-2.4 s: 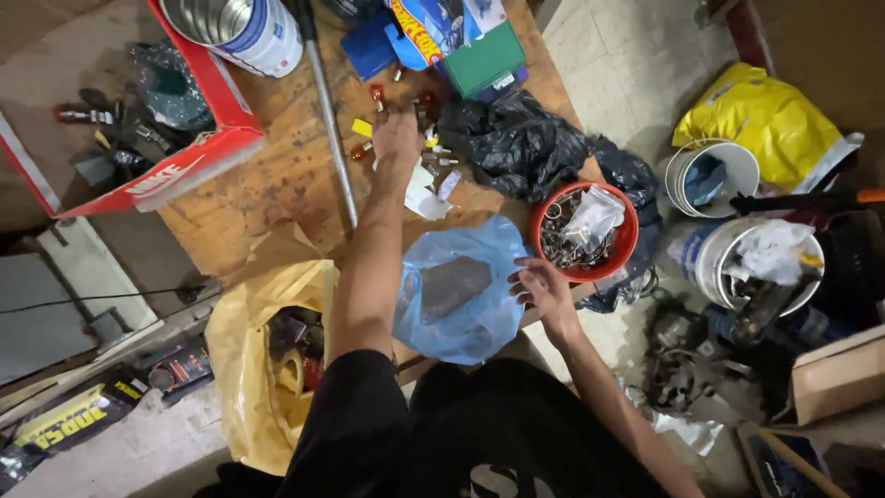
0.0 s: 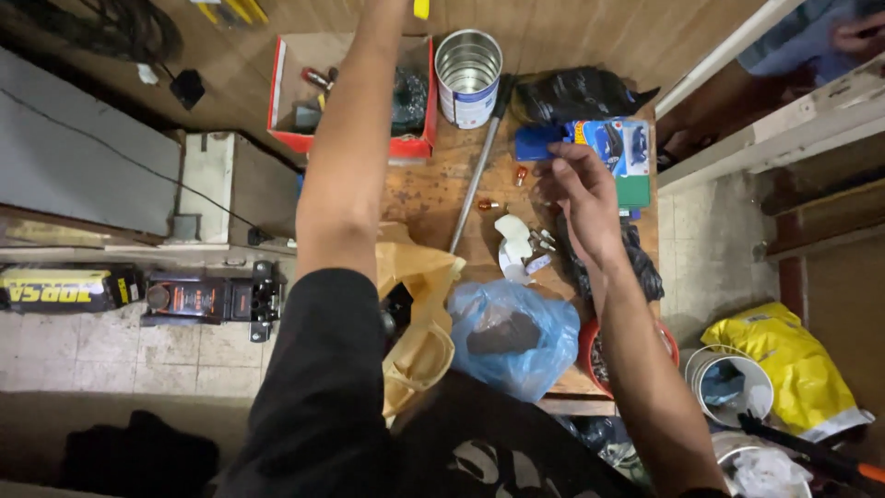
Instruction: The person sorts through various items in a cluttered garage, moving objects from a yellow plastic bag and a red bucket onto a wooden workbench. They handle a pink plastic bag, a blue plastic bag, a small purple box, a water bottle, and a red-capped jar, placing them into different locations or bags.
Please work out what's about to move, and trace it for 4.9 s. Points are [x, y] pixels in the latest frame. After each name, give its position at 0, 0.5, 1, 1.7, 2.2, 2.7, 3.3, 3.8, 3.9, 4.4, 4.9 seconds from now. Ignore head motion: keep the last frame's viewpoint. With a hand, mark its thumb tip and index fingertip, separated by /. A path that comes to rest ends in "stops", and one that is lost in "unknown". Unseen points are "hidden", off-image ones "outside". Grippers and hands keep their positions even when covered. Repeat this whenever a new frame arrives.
yellow-tan plastic shopping bag: [415, 315] [415, 315] [415, 315] [376, 340] [380, 309] [367, 308] [360, 305] stops
small purple plastic box: hidden hidden hidden hidden hidden hidden [410, 382] [494, 404] [515, 411] [644, 494] [658, 491]
right hand: [560, 164]/[554, 152] [561, 260]/[552, 242] [473, 402]/[463, 382] [415, 417]/[412, 384] [400, 387]/[392, 367] [406, 372]/[394, 350] [449, 389]/[449, 348] [508, 429]/[536, 367] [528, 434]/[550, 375] outside/[682, 475] outside/[678, 495]

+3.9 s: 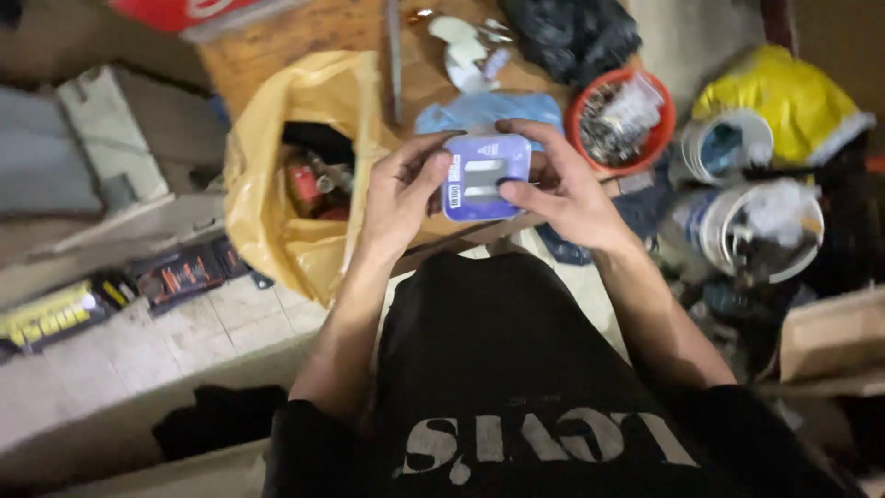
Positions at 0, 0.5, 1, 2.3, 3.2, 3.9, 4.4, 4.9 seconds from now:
yellow-tan plastic shopping bag: [307, 173] [307, 173] [307, 173] hidden [310, 187] [312, 173] [304, 188] [282, 191]
small purple plastic box: [485, 177] [644, 213] [659, 208] hidden hidden hidden hidden hidden
gold bottle with red cap: hidden hidden hidden hidden hidden hidden [309, 209] [334, 227]
large black trash bag: hidden [757, 167] [757, 167] [652, 193] [563, 246] stops
left hand: [447, 160]/[454, 139] [616, 190]/[621, 180] [652, 186]/[660, 160] [603, 215]/[612, 196] [329, 194]/[319, 165] [326, 191]/[302, 184] [306, 170]/[303, 189] [309, 183]/[346, 195]
right hand: [504, 189]/[508, 120] [654, 230]/[680, 184] [648, 236]/[681, 214] [615, 275]/[617, 280] [416, 222]/[393, 220] [357, 215]/[350, 219] [361, 250]/[328, 234] [352, 245]/[338, 174]

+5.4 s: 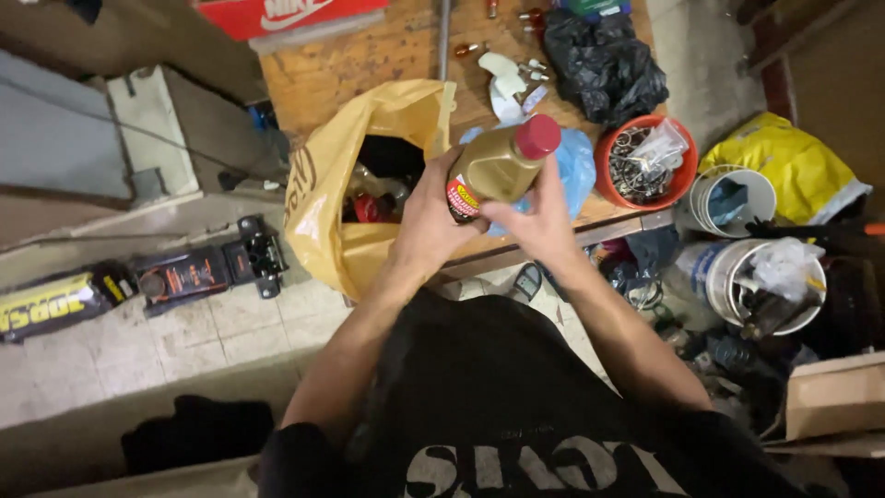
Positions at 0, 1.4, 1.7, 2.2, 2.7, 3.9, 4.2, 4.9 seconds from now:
yellow-tan plastic shopping bag: [362, 180] [358, 164] [342, 178] [366, 189] [355, 200] [376, 182] stops
gold bottle with red cap: [498, 166] hidden hidden hidden hidden hidden hidden outside
clear water bottle with blue label: hidden hidden hidden hidden [317, 174] [428, 105] [419, 85] [228, 211]
left hand: [497, 219]/[463, 148] [303, 186]/[282, 150] [272, 181]/[241, 157] [311, 210]/[299, 202] [325, 191]/[314, 171] [416, 197]/[375, 139] [424, 179]/[386, 122] [306, 283]/[245, 243]
right hand: [475, 207]/[519, 135] outside [360, 198]/[346, 195] [368, 179]/[353, 162] [325, 206]/[301, 158] [487, 1]/outside [448, 79]/[428, 4] [297, 258]/[265, 214]

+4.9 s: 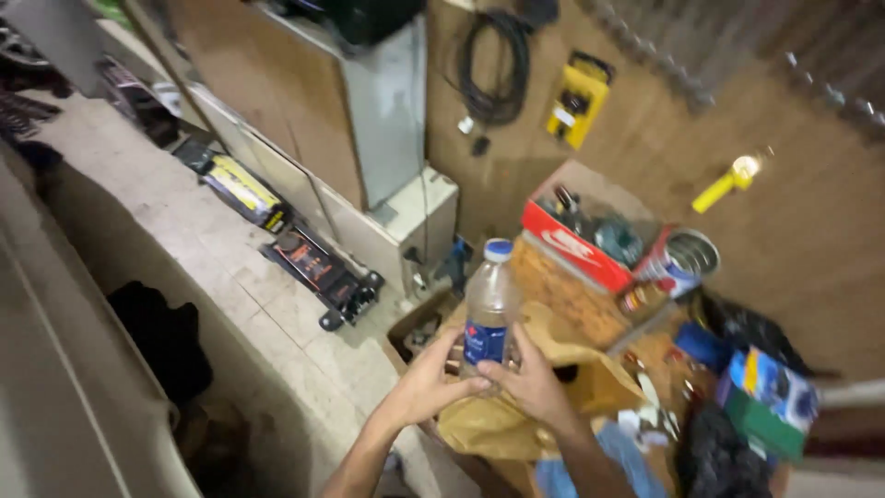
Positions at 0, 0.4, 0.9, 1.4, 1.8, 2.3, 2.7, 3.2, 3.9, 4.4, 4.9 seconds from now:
yellow-tan plastic shopping bag: [532, 394] [532, 394] [532, 394] [532, 394] [532, 394] [532, 394] [532, 394] [532, 394] [532, 394] [532, 394] [534, 365]
clear water bottle with blue label: [489, 307] [332, 256] [216, 166] outside outside outside outside outside hidden hidden hidden
left hand: [489, 384]/[478, 328] [329, 311]/[311, 275] [235, 222]/[211, 187] [180, 6]/outside outside outside outside outside outside [274, 280]/[302, 278] [510, 431]/[533, 421]
right hand: [479, 362]/[487, 323] [325, 306]/[343, 271] [208, 209]/[236, 173] outside outside outside outside outside outside [277, 292]/[292, 296] [374, 444]/[389, 443]

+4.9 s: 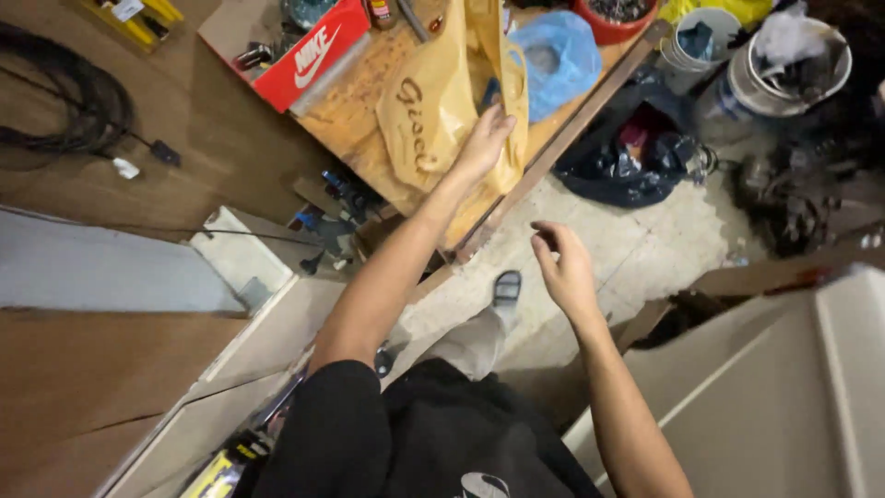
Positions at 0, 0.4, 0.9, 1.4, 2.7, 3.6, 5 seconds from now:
yellow-tan plastic shopping bag: [449, 104] [462, 109] [452, 133] stops
gold bottle with red cap: [382, 11] [382, 11] [382, 11] outside [341, 428] outside [148, 419]
wooden cabinet door: [97, 367] [97, 367] [97, 367] [97, 367] [97, 367] hidden [94, 437]
left hand: [517, 114]/[505, 99] [473, 130]/[458, 94] [455, 132]/[428, 122] [483, 17]/[472, 20] [332, 435]/[295, 459] outside [139, 494]/[103, 474]
right hand: [535, 238]/[533, 224] [499, 126]/[484, 109] [500, 104]/[491, 103] outside [238, 483]/[228, 446] unknown

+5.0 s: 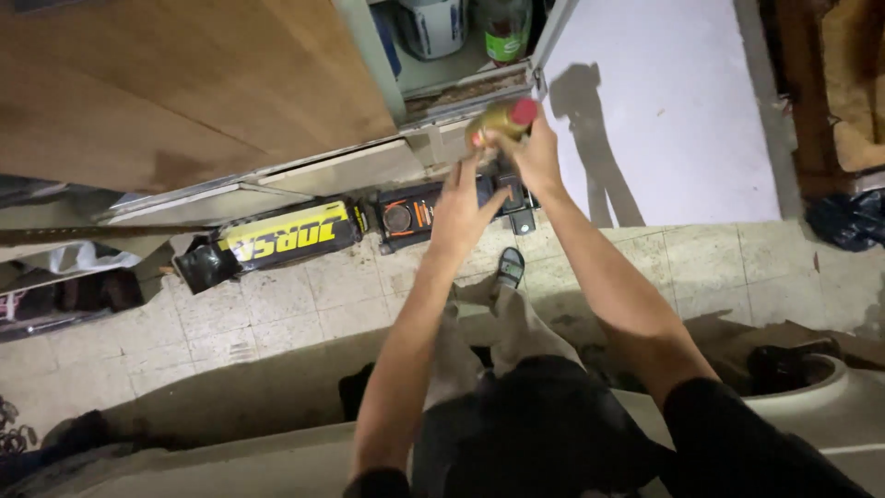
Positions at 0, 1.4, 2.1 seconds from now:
gold bottle with red cap: [499, 126] [477, 40] [472, 72]
left hand: [505, 198]/[484, 153] [455, 237]/[449, 224] [570, 253]/[570, 192]
right hand: [489, 133]/[512, 111] [477, 58]/[485, 72] [710, 152]/[790, 130]

